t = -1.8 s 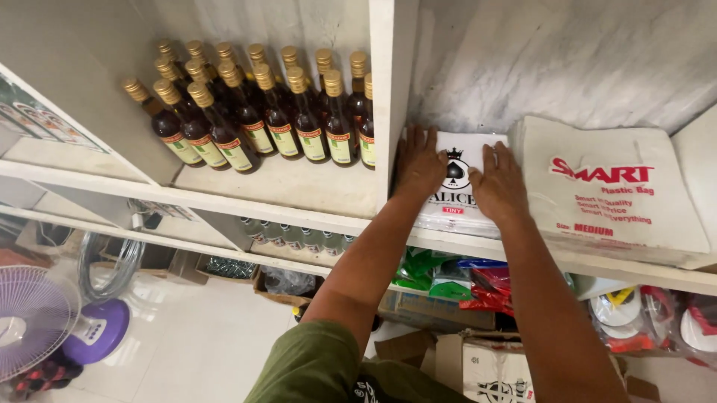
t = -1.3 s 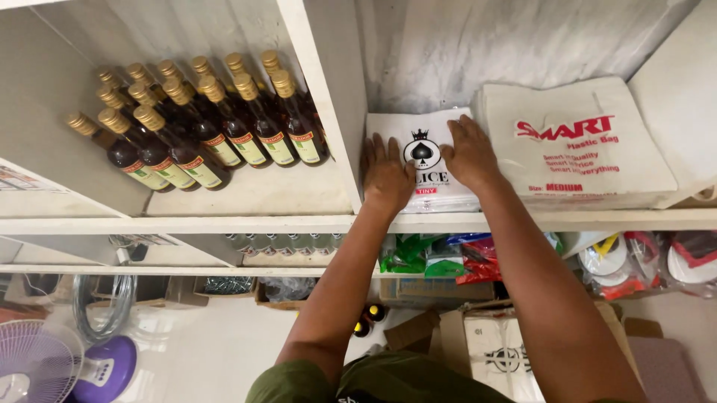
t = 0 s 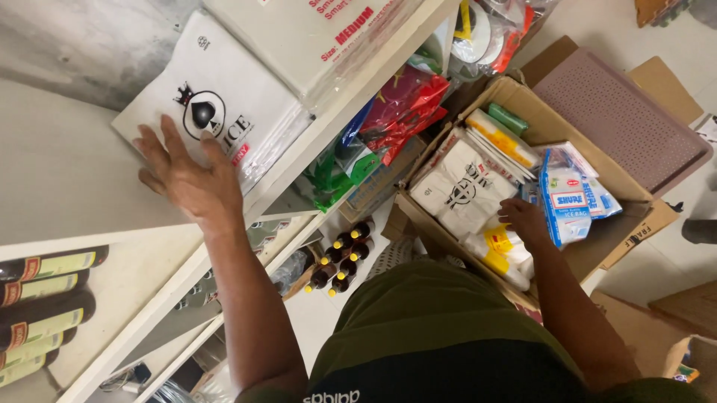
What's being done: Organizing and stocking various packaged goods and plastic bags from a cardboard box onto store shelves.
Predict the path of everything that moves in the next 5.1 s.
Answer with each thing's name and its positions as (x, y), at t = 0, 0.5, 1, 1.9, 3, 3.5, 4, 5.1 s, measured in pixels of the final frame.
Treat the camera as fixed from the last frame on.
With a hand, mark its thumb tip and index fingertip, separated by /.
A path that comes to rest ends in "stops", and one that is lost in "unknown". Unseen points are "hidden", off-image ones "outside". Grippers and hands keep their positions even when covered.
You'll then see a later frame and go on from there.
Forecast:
bundle of white Alice plastic bags: (463, 190) (474, 190) (475, 189) (493, 201) (502, 216) (509, 214) (497, 195) (487, 186)
left hand: (210, 138)/(170, 121) (440, 188)/(442, 175) (445, 211)/(442, 203) (485, 204)/(487, 182) (484, 230)/(491, 211) (494, 232)/(503, 221) (489, 226)/(487, 203) (459, 218)/(462, 192)
right hand: (505, 206)/(501, 205) (477, 212)/(485, 199) (468, 209)/(478, 201) (496, 220)/(498, 220) (491, 235)/(506, 226) (514, 197)/(550, 194) (497, 176)/(525, 182) (465, 224)/(474, 208)

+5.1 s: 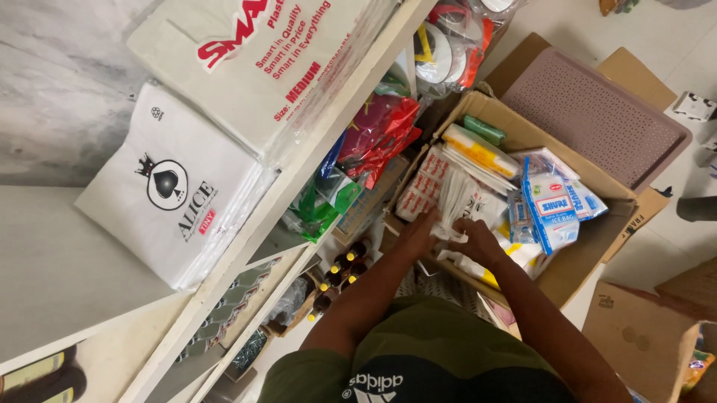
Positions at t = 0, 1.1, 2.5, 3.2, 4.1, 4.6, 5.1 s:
bundle of white Alice plastic bags: (463, 205) (471, 207) (462, 212) (466, 230) (460, 218) stops
left hand: (439, 242)/(439, 215) (456, 200)/(444, 188) (446, 214)/(440, 206) (465, 197)/(464, 201) (475, 216)/(459, 212) (459, 222)/(452, 212) (471, 213)/(462, 205)
right hand: (447, 247)/(454, 228) (447, 247)/(449, 232) (479, 245)/(483, 222) (487, 246)/(489, 226) (469, 235)/(478, 212) (474, 219)/(483, 205) (471, 215)/(483, 208)

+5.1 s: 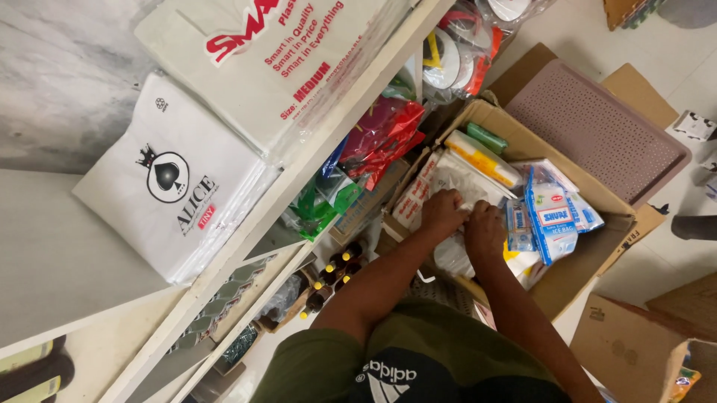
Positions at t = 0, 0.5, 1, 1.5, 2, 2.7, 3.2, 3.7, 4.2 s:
bundle of white Alice plastic bags: (459, 218) (453, 204) (438, 206) (425, 209) (429, 210) (465, 198) (470, 234) (466, 235) (475, 216)
left hand: (469, 217)/(460, 208) (466, 233)/(470, 214) (453, 182)/(425, 164) (428, 182)/(413, 169) (409, 190)/(391, 179) (458, 222)/(469, 163) (437, 194)/(431, 191) (461, 216)/(459, 203) (446, 225)/(436, 222)
right hand: (469, 219)/(482, 213) (470, 223)/(488, 205) (453, 214)/(453, 198) (426, 225)/(428, 215) (467, 234)/(469, 226) (471, 224)/(474, 170) (495, 229)/(498, 213) (470, 238)/(478, 217) (501, 219)/(513, 204)

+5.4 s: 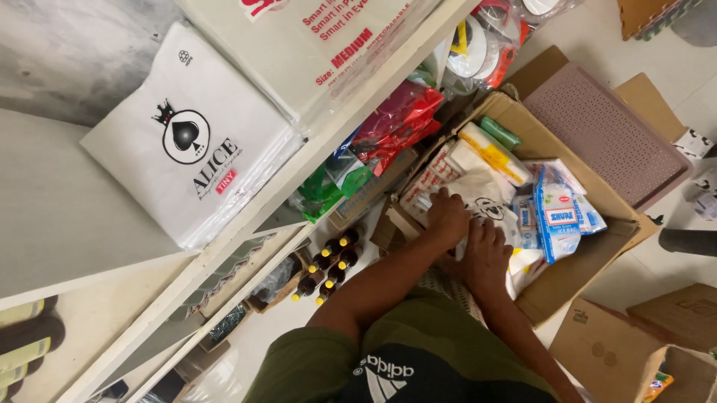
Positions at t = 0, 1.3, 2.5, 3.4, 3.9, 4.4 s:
bundle of white Alice plastic bags: (479, 210) (465, 224) (478, 211) (471, 215) (475, 225) (483, 222)
left hand: (469, 214)/(455, 202) (446, 227)/(443, 219) (461, 207)/(458, 203) (436, 221)/(433, 213) (461, 232)/(449, 223) (462, 229)/(447, 212)
right hand: (446, 250)/(474, 215) (525, 228)/(535, 218) (495, 258)/(503, 228) (460, 243)/(463, 229) (456, 289)/(449, 276) (532, 240)/(531, 234)

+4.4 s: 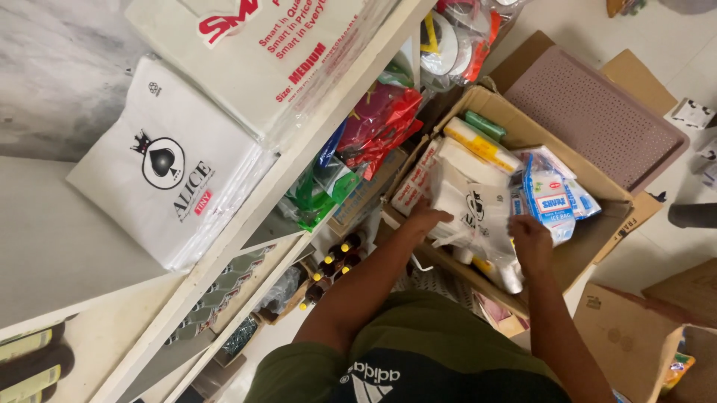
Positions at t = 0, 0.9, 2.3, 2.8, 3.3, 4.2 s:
bundle of white Alice plastic bags: (470, 210) (481, 176) (442, 178) (452, 181) (449, 178) (449, 186)
white plastic tie band: hidden (499, 176) (416, 194) (424, 193) (413, 189) hidden
left hand: (451, 220)/(436, 204) (451, 198)/(438, 178) (408, 195)/(420, 201) (414, 197)/(425, 193) (405, 191)/(400, 182) (444, 199)/(429, 169)
right hand: (519, 222)/(518, 217) (496, 196)/(494, 197) (441, 198)/(444, 193) (463, 188)/(459, 187) (458, 192)/(458, 190) (466, 171)/(475, 142)

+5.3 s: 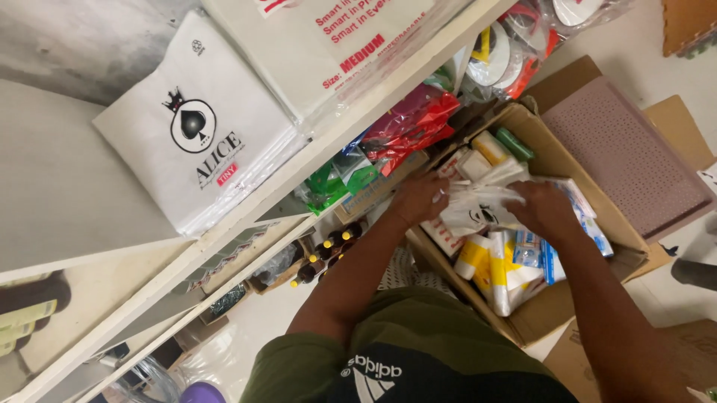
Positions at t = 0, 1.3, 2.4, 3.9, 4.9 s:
bundle of white Alice plastic bags: (479, 209) (486, 223) (477, 196) (534, 196) (477, 222)
pack of white Alice plastic bags: hidden hidden (562, 258) (547, 266) (547, 266)
white plastic tie band: hidden hidden (443, 181) (412, 169) (454, 209)
left hand: (445, 201)/(445, 191) (489, 197)/(482, 204) (450, 191)/(440, 173) (412, 173)/(409, 173) (465, 198)/(474, 202)
right hand: (505, 205)/(508, 189) (505, 241)/(514, 226) (594, 289)/(593, 277) (586, 221)/(585, 202) (493, 231)/(493, 213)

